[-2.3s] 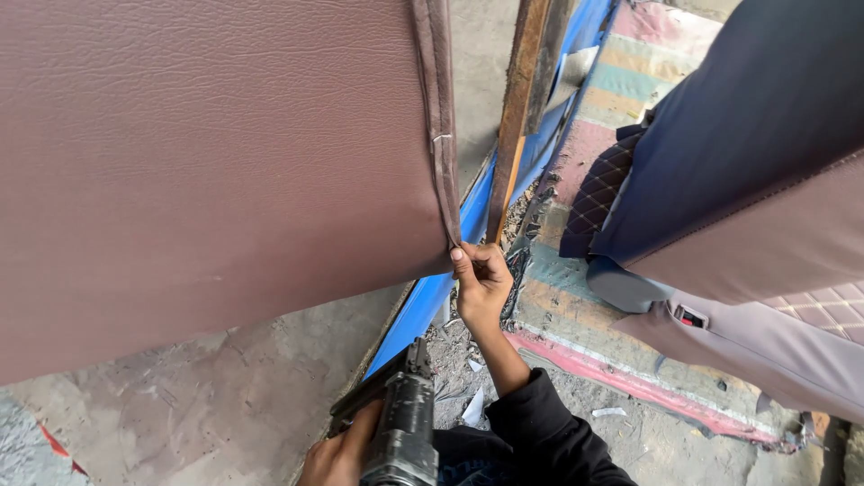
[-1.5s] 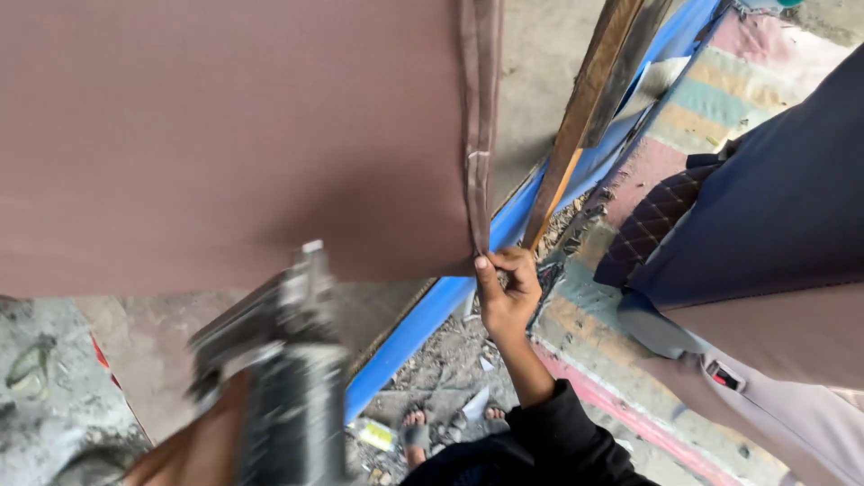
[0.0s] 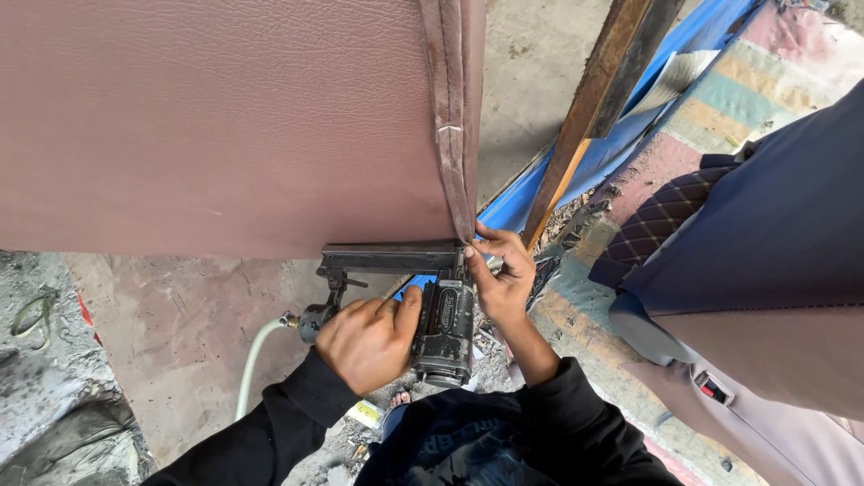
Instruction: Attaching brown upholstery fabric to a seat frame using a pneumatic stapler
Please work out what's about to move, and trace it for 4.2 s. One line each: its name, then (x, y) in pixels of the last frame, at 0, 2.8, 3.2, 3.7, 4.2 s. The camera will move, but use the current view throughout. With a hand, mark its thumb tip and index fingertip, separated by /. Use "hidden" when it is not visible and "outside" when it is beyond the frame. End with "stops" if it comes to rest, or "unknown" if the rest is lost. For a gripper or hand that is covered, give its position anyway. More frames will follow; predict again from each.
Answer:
black pneumatic stapler: (429, 304) hidden (437, 349) (451, 340) (455, 339)
brown piping trim strip: (451, 121) (388, 111) (445, 114) (475, 135) (484, 145)
right hand: (469, 250)/(472, 247) (456, 279)/(478, 277) (477, 271)/(480, 264) (480, 289)/(492, 277) (484, 277)/(485, 273)

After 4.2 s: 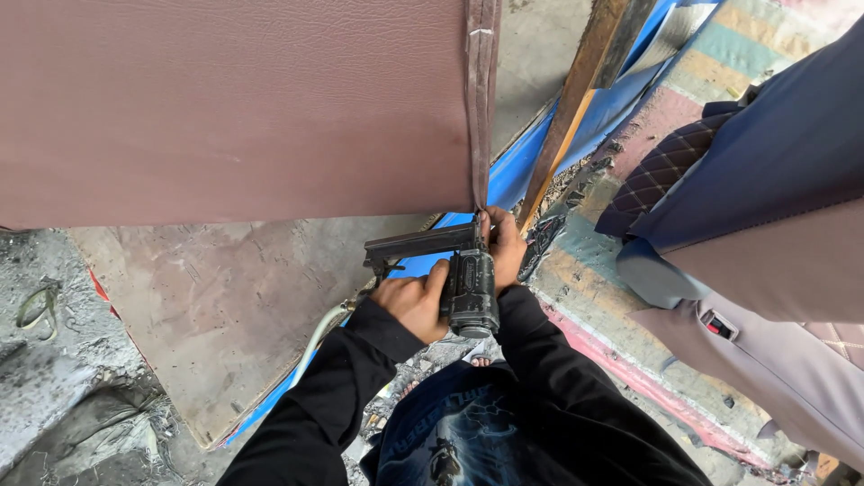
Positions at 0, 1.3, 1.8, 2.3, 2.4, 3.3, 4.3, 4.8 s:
black pneumatic stapler: (456, 277) (451, 263) (449, 255) (443, 265) (444, 265) (451, 255) (448, 254) (453, 247)
brown piping trim strip: (479, 74) (460, 76) (454, 66) (464, 64) (465, 63) (461, 62) (480, 59) (478, 51)
left hand: (437, 312)/(445, 262) (423, 291)/(440, 248) (422, 283)/(426, 246) (413, 295)/(420, 251) (414, 295)/(422, 252) (419, 285)/(430, 243) (417, 281)/(425, 238) (423, 273)/(428, 233)
right hand: (484, 215)/(484, 212) (478, 204)/(481, 201) (476, 200)/(481, 198) (469, 204)/(479, 200) (471, 202)/(481, 197) (477, 202)/(477, 201) (477, 191)/(477, 186) (480, 191)/(479, 184)

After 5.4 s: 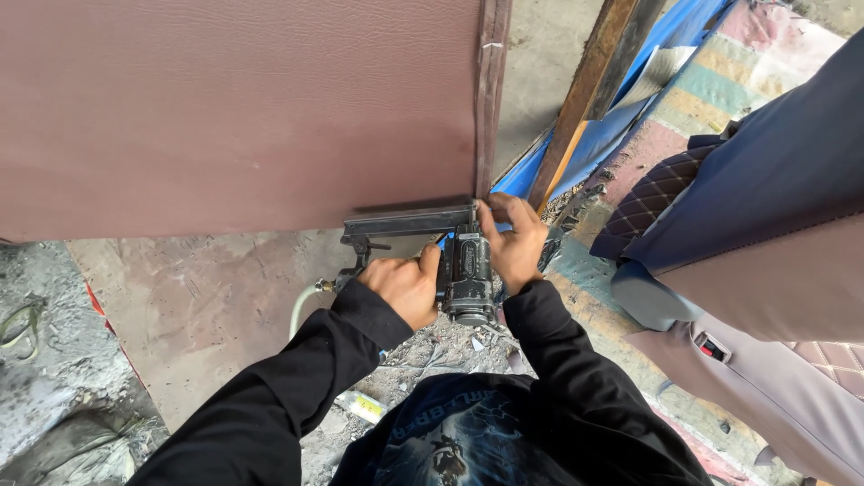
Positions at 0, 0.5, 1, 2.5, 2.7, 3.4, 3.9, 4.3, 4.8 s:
black pneumatic stapler: (454, 261) (462, 261) (457, 251) (423, 311) (466, 318) (466, 243) (458, 242) stops
brown piping trim strip: (489, 78) (493, 85) (493, 64) (540, 45) (537, 48) (492, 53) (490, 53) (488, 57) (482, 64)
left hand: (422, 294)/(428, 250) (431, 291)/(439, 248) (431, 291)/(435, 242) (409, 333)/(435, 304) (452, 353)/(442, 280) (437, 283)/(448, 230) (424, 279)/(443, 224) (422, 275)/(443, 218) (422, 266)/(439, 220)
right hand: (480, 206)/(487, 201) (491, 201)/(488, 197) (496, 195)/(494, 189) (471, 172)/(479, 168) (482, 170)/(488, 168) (499, 168)/(499, 166) (495, 166)/(499, 157) stops

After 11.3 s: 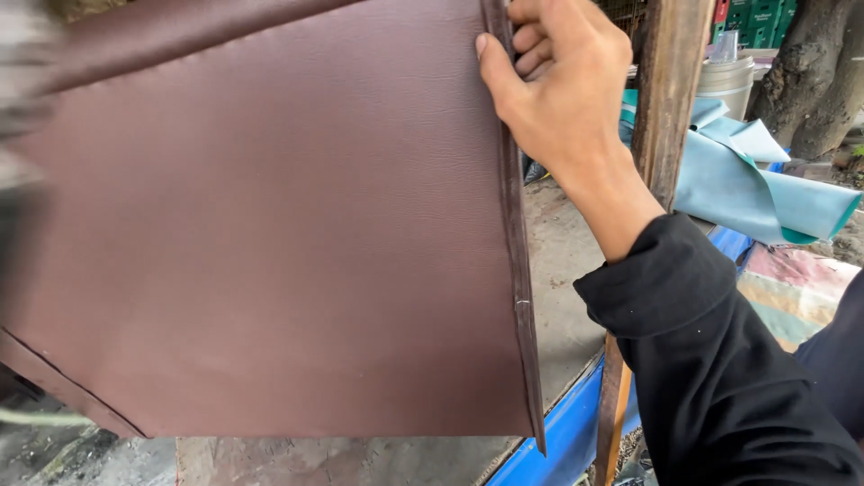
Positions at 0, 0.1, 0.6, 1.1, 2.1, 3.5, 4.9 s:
black pneumatic stapler: (19, 149) (122, 222) (423, 169) (417, 188) (442, 236) (444, 301) (474, 389)
brown piping trim strip: (517, 236) (515, 232) (517, 244) (516, 235) (521, 244) (520, 240) (518, 273)
left hand: (154, 327)/(171, 250) (189, 284)/(207, 206) (358, 209)/(384, 156) (363, 227)/(386, 185) (398, 263)/(422, 217) (438, 334)/(417, 277) (461, 423)/(452, 359)
right hand: (488, 37)/(510, 22) (497, 28)/(501, 30) (505, 104)/(509, 76) (517, 131)/(519, 93) (515, 210)/(524, 176) (519, 245)/(525, 240) (513, 327)/(536, 319)

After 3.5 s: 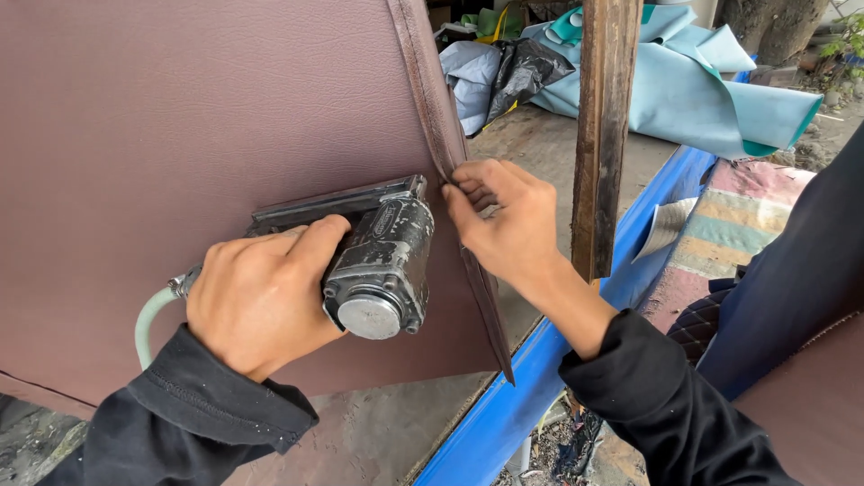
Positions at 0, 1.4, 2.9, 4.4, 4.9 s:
black pneumatic stapler: (371, 257) (416, 340) (429, 330) outside outside
brown piping trim strip: (450, 182) (461, 216) (463, 205) (462, 220) (508, 241)
left hand: (369, 291)/(338, 235) (405, 374)/(390, 313) (388, 344)/(403, 304) outside/(411, 485) unknown
right hand: (449, 188)/(454, 182) (459, 273)/(482, 261) (474, 250)/(477, 231) (466, 236)/(475, 225) (500, 339)/(508, 319)

